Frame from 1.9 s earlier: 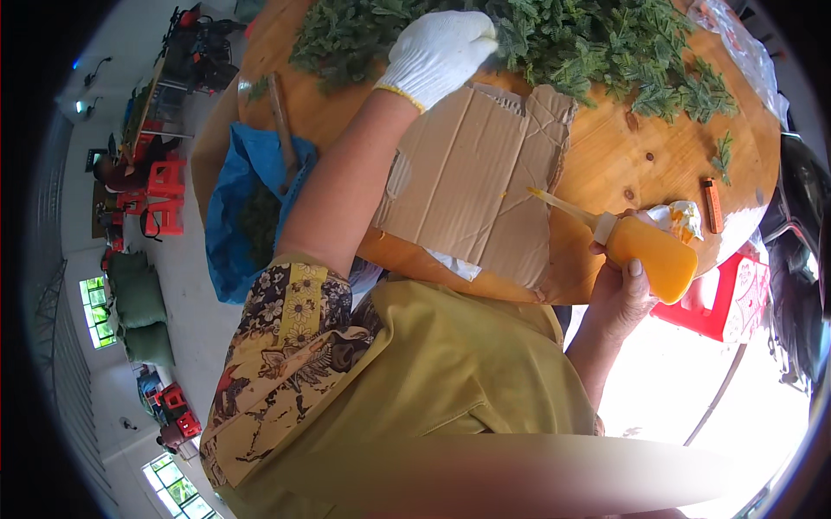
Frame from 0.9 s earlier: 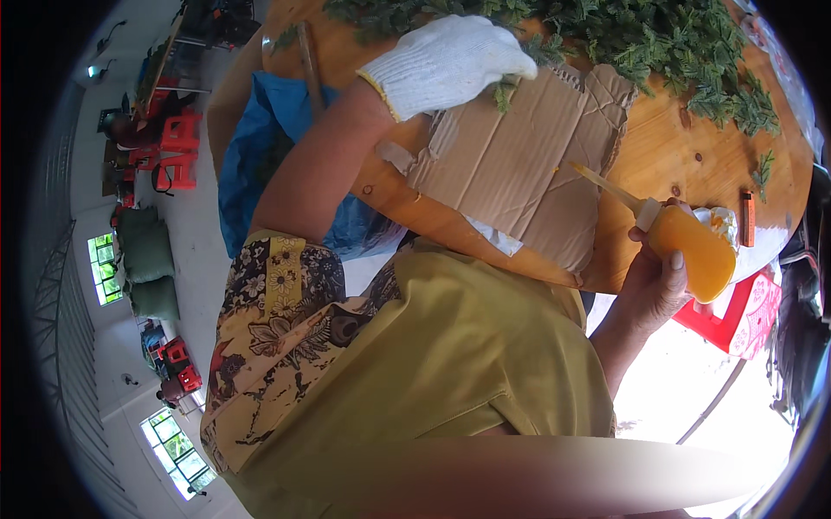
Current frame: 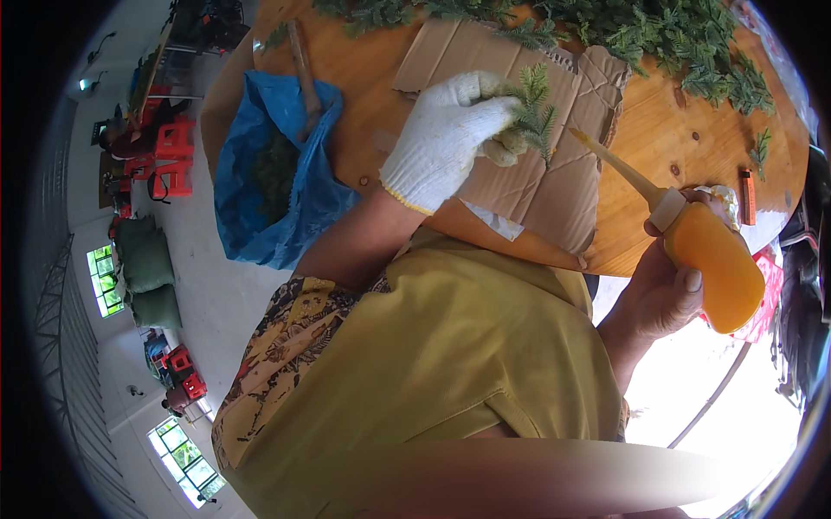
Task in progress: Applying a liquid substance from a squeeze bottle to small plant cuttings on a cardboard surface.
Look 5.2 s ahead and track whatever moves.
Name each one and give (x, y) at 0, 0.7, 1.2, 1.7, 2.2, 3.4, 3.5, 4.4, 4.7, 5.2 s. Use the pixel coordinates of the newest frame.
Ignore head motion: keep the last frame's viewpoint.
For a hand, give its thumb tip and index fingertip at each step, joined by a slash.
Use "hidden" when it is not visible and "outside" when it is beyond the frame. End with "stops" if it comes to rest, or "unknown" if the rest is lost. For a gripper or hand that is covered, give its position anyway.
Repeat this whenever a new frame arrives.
orange squeeze bottle: (708, 258) (674, 245) (666, 248) (663, 256) (661, 265) (654, 268) (654, 268) (692, 229) (689, 224) (696, 240)
small green plant sprig: (532, 112) (545, 134) (541, 134) (545, 137) (537, 133) (521, 113) (518, 109) hidden hidden hidden
left hand: (510, 108)/(520, 105) (520, 126)/(527, 118) (518, 117)/(525, 117) (525, 122)/(541, 113) (518, 111)/(528, 111) (495, 95)/(502, 86) (492, 91)/(498, 83) (233, 140)/(237, 137) (242, 133)/(235, 129) (513, 45)/(503, 30)
right hand: (705, 271)/(721, 206) (628, 243)/(670, 208) (611, 245)/(672, 211) (615, 244)/(654, 220) (609, 247)/(658, 232) (629, 252)/(648, 213) (623, 255)/(647, 217) (684, 228)/(685, 179) (684, 226)/(692, 178) (688, 241)/(711, 204)

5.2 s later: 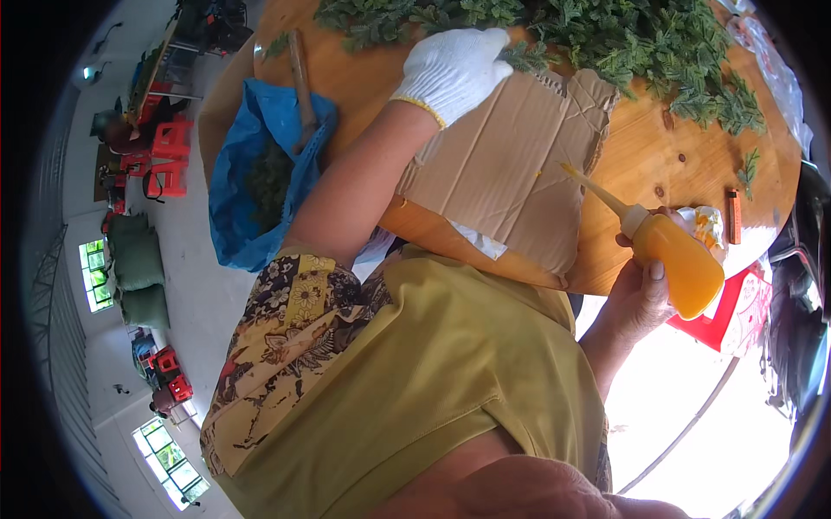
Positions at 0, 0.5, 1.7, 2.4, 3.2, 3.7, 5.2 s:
orange squeeze bottle: (674, 261) (673, 257) (666, 279) (648, 263) (639, 259) (640, 264) (621, 252)
small green plant sprig: (526, 57) (509, 108) (525, 143) (531, 157) (521, 137) stops
left hand: (506, 68)/(497, 52) (472, 93)/(459, 78) (505, 124)/(503, 100) (516, 144)/(513, 108) (506, 125)/(500, 94) (502, 122)/(497, 95) (498, 122)/(493, 98)
right hand: (664, 263)/(691, 225) (661, 260)/(687, 218) (632, 289)/(675, 219) (607, 251)/(646, 219) (593, 252)/(638, 206) (597, 255)/(639, 216) (578, 240)/(611, 212)

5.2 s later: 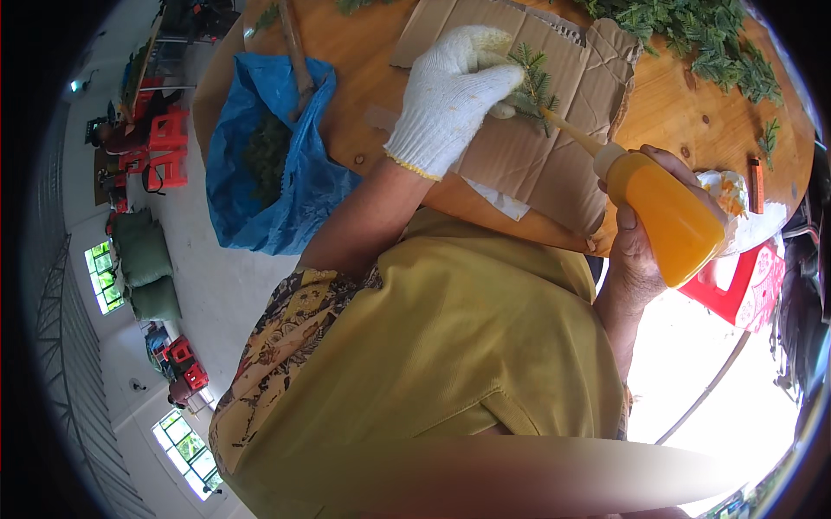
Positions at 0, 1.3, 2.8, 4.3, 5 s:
orange squeeze bottle: (662, 213) (658, 206) (696, 218) (689, 196) (684, 194)
small green plant sprig: (534, 87) (540, 94) (465, 60) hidden hidden
small green plant sprig: hidden hidden hidden (486, 90) (470, 97)
left hand: (515, 72)/(508, 48) (530, 80)/(522, 53) (432, 34)/(434, 19) (449, 62)/(483, 48) (471, 63)/(444, 36)
right hand: (617, 197)/(648, 168) (611, 182)/(646, 160) (688, 220)/(693, 181) (679, 192)/(692, 162) (675, 194)/(682, 162)

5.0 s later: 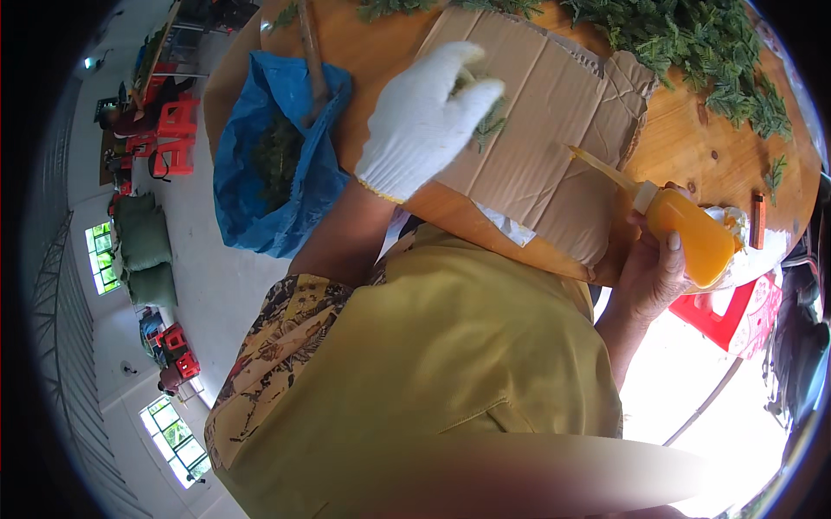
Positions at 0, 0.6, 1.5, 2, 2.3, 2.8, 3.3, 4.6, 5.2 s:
orange squeeze bottle: (687, 234) (688, 237) (695, 248) (688, 281) (680, 265) (670, 257) (664, 258) (663, 259) (668, 268)
small green plant sprig: (487, 122) (490, 124) (511, 114) (549, 130) (556, 134) (555, 134) (550, 127) stops
left hand: (491, 88)/(466, 57) (480, 120)/(476, 98) (496, 122)/(492, 117) (533, 139)/(528, 86) (540, 143)/(537, 91) (540, 139)/(537, 92) (537, 131)/(532, 92) stops
right hand: (678, 234)/(688, 200) (680, 235)/(698, 205) (686, 255)/(710, 212) (653, 288)/(696, 236) (649, 265)/(680, 209) (633, 251)/(667, 206) (620, 248)/(671, 216) (621, 252)/(665, 214) (636, 251)/(665, 225)

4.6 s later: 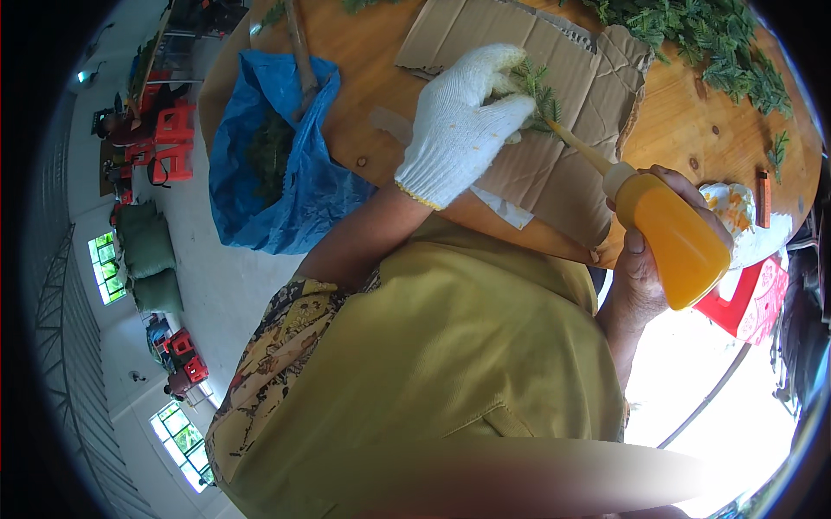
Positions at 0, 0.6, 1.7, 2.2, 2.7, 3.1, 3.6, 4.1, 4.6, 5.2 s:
orange squeeze bottle: (669, 235) (675, 245) (705, 209) (699, 218) (699, 219) (700, 218) (701, 220) (702, 255) (701, 230) (705, 228)
small green plant sprig: hidden hidden hidden hidden (515, 30) (471, 67) (485, 92) (535, 124) (547, 98) (544, 70)
left hand: (524, 105)/(518, 65) (528, 103)/(521, 65) (234, 132)/(228, 128) outside (474, 1)/outside (417, 20)/outside (477, 73)/(478, 62) (515, 115)/(527, 100) (535, 82)/(534, 57) (556, 90)/(523, 68)
right hand: (623, 227)/(668, 187) (640, 227)/(668, 200) (702, 215)/(703, 178) (696, 222)/(694, 184) (695, 222)/(696, 186) (699, 220)/(703, 187) (697, 220)/(705, 186) (672, 262)/(716, 201) (683, 233)/(716, 182) (683, 227)/(716, 182)

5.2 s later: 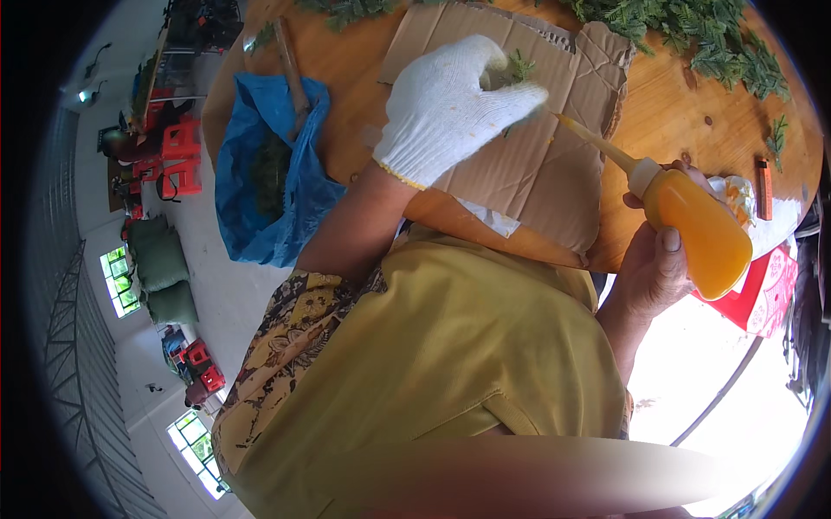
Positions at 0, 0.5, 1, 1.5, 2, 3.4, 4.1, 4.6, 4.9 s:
orange squeeze bottle: (693, 227) (702, 231) (703, 251) (692, 249) (682, 250) (666, 267) (672, 262) (707, 213) (696, 201)
small green plant sprig: (519, 75) (525, 95) (533, 112) (533, 124) (531, 122) (524, 109) (520, 100) hidden hidden
left hand: (533, 95)/(501, 75) (526, 99)/(516, 74) (517, 91)/(525, 84) (516, 102)/(526, 96) (511, 100)/(523, 93) (510, 84)/(520, 80) (500, 79)/(512, 75) (226, 154)/(227, 153) (225, 148)/(223, 147)
right hand: (667, 228)/(705, 176) (686, 235)/(711, 181) (685, 261)/(718, 198) (651, 246)/(706, 191) (638, 249)/(689, 190) (616, 265)/(661, 217) (642, 274)/(671, 210) (708, 215)/(703, 171) (697, 211)/(699, 165)

